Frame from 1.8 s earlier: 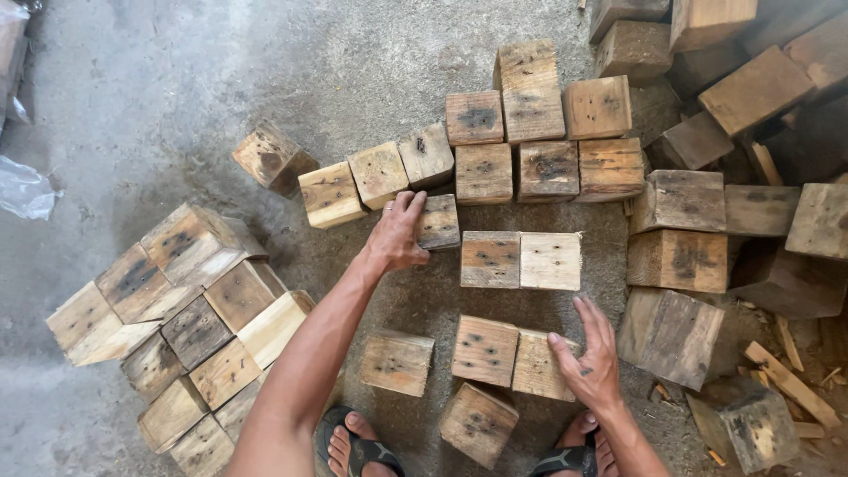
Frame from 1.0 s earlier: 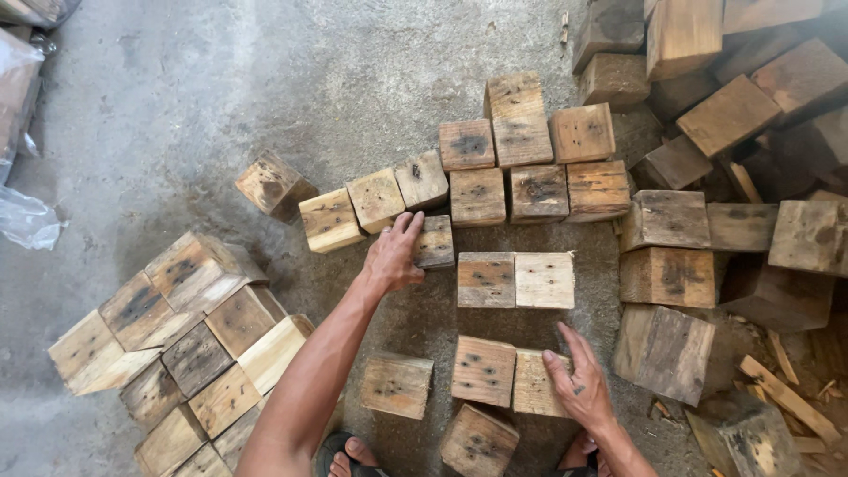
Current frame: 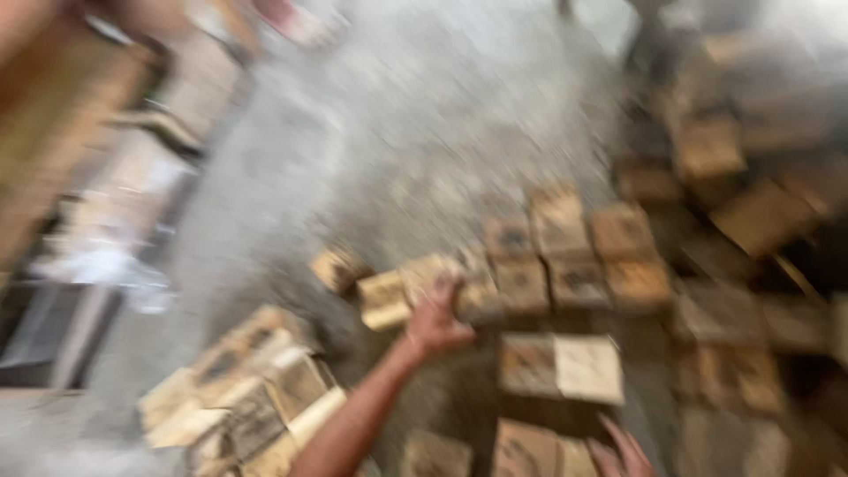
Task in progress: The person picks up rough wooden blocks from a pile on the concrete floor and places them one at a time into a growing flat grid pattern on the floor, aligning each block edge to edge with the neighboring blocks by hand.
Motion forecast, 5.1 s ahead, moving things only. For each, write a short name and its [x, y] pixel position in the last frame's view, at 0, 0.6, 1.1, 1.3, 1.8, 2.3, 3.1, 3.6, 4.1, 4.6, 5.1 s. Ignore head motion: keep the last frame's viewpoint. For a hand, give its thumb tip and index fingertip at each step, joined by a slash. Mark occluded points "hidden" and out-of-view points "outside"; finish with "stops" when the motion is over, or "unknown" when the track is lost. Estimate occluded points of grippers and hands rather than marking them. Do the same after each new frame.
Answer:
gray and orange weathered wooden block: [466, 289] [548, 277] stops
pale wooden block with dark speckles: hidden hidden outside outside outside outside [675, 454] [458, 372] [480, 367] [483, 366] [481, 434]
yellow-tan rough wooden block: [578, 458] [578, 458] [578, 458] [578, 458] [578, 458] [578, 458] [578, 458] [578, 458] [578, 458] [578, 458] outside
left hand: [471, 334]/[460, 275] [539, 309]/[537, 248] [532, 418]/[535, 374] [540, 450]/[541, 405] [541, 457]/[538, 406] [539, 419]/[549, 398] outside/[612, 419] [453, 409]/[462, 337] [484, 407]/[484, 331] [501, 406]/[486, 331] outside/[486, 397]
right hand: [595, 441]/[605, 428] [596, 463]/[606, 435] [682, 473]/[753, 450] [713, 461]/[826, 454] outside outside [746, 471]/[706, 427] [609, 402]/[636, 357] [588, 392]/[624, 355] [587, 397]/[630, 360] outside/[632, 444]

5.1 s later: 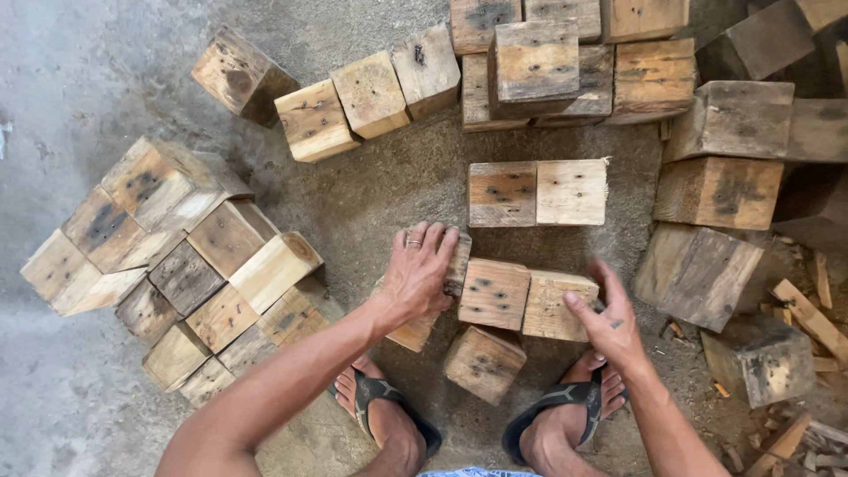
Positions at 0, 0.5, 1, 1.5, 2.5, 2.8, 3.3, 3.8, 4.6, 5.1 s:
pale wooden block with dark speckles: [444, 262] [443, 270] [458, 259] [459, 258] [396, 144] [400, 144] [420, 133] [403, 149] [436, 138] [433, 143]
pinkish wooden block with black nail holes: [494, 293] [494, 291] [512, 272] [517, 266] stops
yellow-tan rough wooden block: [559, 306] [557, 305] [580, 275] [586, 268] [584, 263] [585, 263] [585, 264] [588, 264] [586, 263] [588, 270]
left hand: [444, 302]/[450, 225] [446, 315]/[454, 238] [467, 298]/[462, 222] [458, 295]/[462, 218] [396, 171]/[392, 125] [400, 186]/[393, 127] [429, 169]/[427, 134] [406, 188]/[374, 123] [419, 177]/[417, 115] [483, 221]/[513, 151]
right hand: [566, 295]/[597, 257] [552, 306]/[587, 268] [572, 274]/[619, 239] [582, 267]/[623, 237] [581, 262]/[620, 230] [583, 263]/[620, 232] [581, 264]/[619, 230] [584, 266]/[620, 232] [583, 264]/[619, 229] [581, 273]/[621, 236]

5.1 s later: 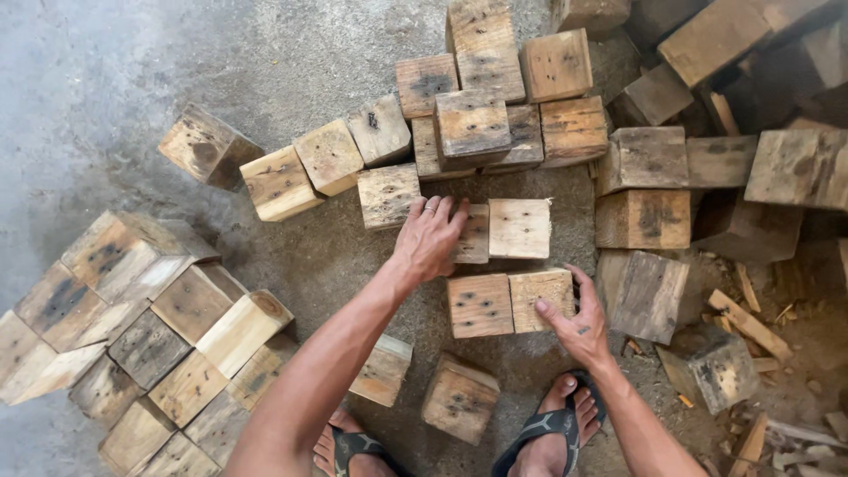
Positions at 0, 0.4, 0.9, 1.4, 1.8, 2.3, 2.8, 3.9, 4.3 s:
pinkish wooden block with black nail holes: [480, 305] [480, 305] [466, 303] [459, 290] [456, 293] [385, 271] [390, 272] [475, 290] [476, 290]
yellow-tan rough wooden block: [542, 299] [542, 302] [530, 303] [521, 292] [516, 296] [434, 296] [438, 294] [538, 292] [538, 291]
left hand: [444, 263]/[463, 199] [441, 254]/[464, 208] [468, 317]/[431, 264] [456, 303]/[426, 255] [450, 305]/[417, 259] [383, 274]/[357, 233] [388, 274]/[363, 235] [468, 297]/[431, 252] [468, 296]/[435, 251]
right hand: [537, 303]/[568, 266] [538, 306]/[569, 271] [525, 305]/[558, 279] [515, 299]/[544, 271] [503, 312]/[540, 281] [439, 342]/[464, 283] [444, 336]/[469, 281] [532, 312]/[567, 250] [533, 310]/[547, 250]

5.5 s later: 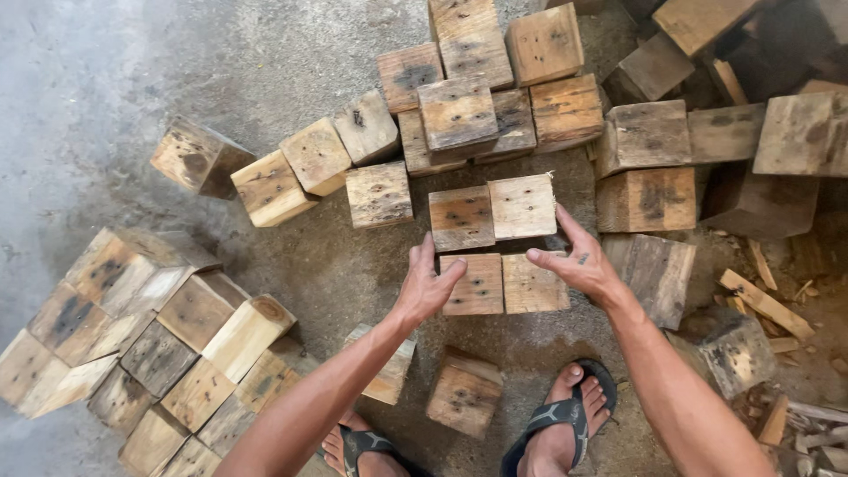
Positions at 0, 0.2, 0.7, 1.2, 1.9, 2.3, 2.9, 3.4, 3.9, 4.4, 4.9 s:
pinkish wooden block with black nail holes: [472, 284] [472, 284] [472, 284] [472, 284] [472, 284] [468, 280] [423, 292] [420, 291] [422, 289] stops
yellow-tan rough wooden block: [535, 282] [535, 282] [535, 282] [535, 282] [535, 282] [539, 285] [485, 304] stops
dark brown wooden block: hidden hidden hidden hidden outside [648, 336] [552, 316] [546, 315] [544, 307] [547, 263] [552, 265]
left hand: [464, 262]/[427, 231] [463, 252]/[425, 222] [456, 297]/[444, 268] [460, 302]/[433, 253] [464, 310]/[432, 259] [510, 326]/[525, 252] [451, 342]/[480, 269] [456, 344]/[480, 270] [459, 338]/[483, 266] [459, 338]/[482, 266] [474, 335]/[482, 259]
right hand: [526, 256]/[556, 201] [526, 256]/[561, 199] [529, 321]/[566, 279] [759, 288]/[792, 274] outside [713, 349]/[690, 308] [584, 312]/[596, 290] [566, 304]/[568, 293] [546, 348]/[560, 273] [562, 297]/[562, 226] [568, 300]/[569, 228]

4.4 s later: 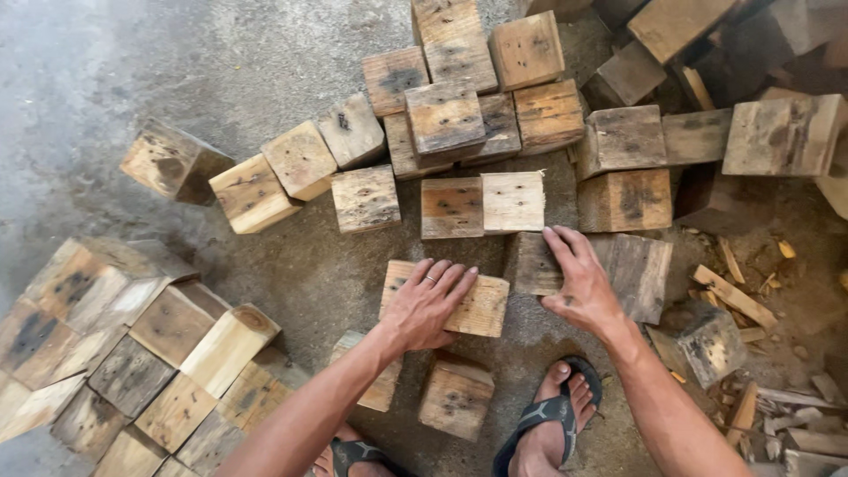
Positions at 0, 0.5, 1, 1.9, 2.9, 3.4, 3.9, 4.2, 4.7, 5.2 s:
dark brown wooden block: [537, 264] [543, 265] [474, 297] [295, 231] [311, 221] [298, 233] stops
dark gray black-stained wooden block: [708, 344] [708, 344] [708, 344] [708, 344] [708, 344] [708, 344] [709, 345] [710, 346] [718, 353] [550, 332]
left hand: [450, 340]/[472, 268] [465, 337]/[472, 261] [445, 343]/[448, 246] [311, 270]/[272, 203] [329, 263]/[280, 187] [408, 290]/[400, 237] [442, 290]/[449, 253] [441, 321]/[446, 270] [450, 335]/[450, 273] [456, 333]/[458, 269]
right hand: [549, 296]/[549, 228] [556, 299]/[555, 229] [495, 350]/[521, 256] [507, 351]/[502, 311] [499, 365]/[494, 327] [523, 357]/[525, 342] [708, 298]/[757, 284] [682, 334]/[774, 340] [725, 372]/[743, 344] [529, 365]/[576, 303]

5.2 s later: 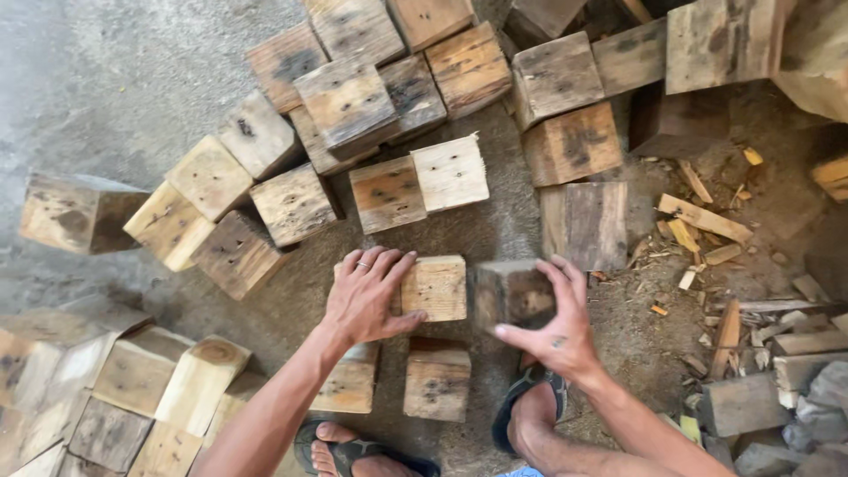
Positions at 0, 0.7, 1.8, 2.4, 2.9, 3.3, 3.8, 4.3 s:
orange-brown stained wooden block: [388, 195] [388, 195] [388, 195] [373, 198] [366, 216] [367, 212] [368, 207] [244, 353]
cream wooden block with splintered corner: [449, 174] [449, 174] [449, 174] [438, 181] [432, 206] [432, 197] [437, 188] [303, 308]
dark gray black-stained wooden block: [514, 297] [492, 251] [484, 227] [495, 231] [488, 193] [486, 182] [490, 170] hidden
left hand: [422, 318]/[411, 252] [422, 316]/[409, 251] [425, 279]/[402, 218] [419, 229]/[403, 153] [416, 246]/[395, 173] [419, 245]/[389, 166] [406, 237]/[394, 178] [308, 365]/[248, 275]
right hand: [500, 333]/[538, 259] [509, 283]/[503, 216] [503, 260]/[493, 186] [521, 253]/[499, 186] [510, 219]/[498, 152] [505, 209]/[491, 142] [510, 200]/[495, 132] unknown

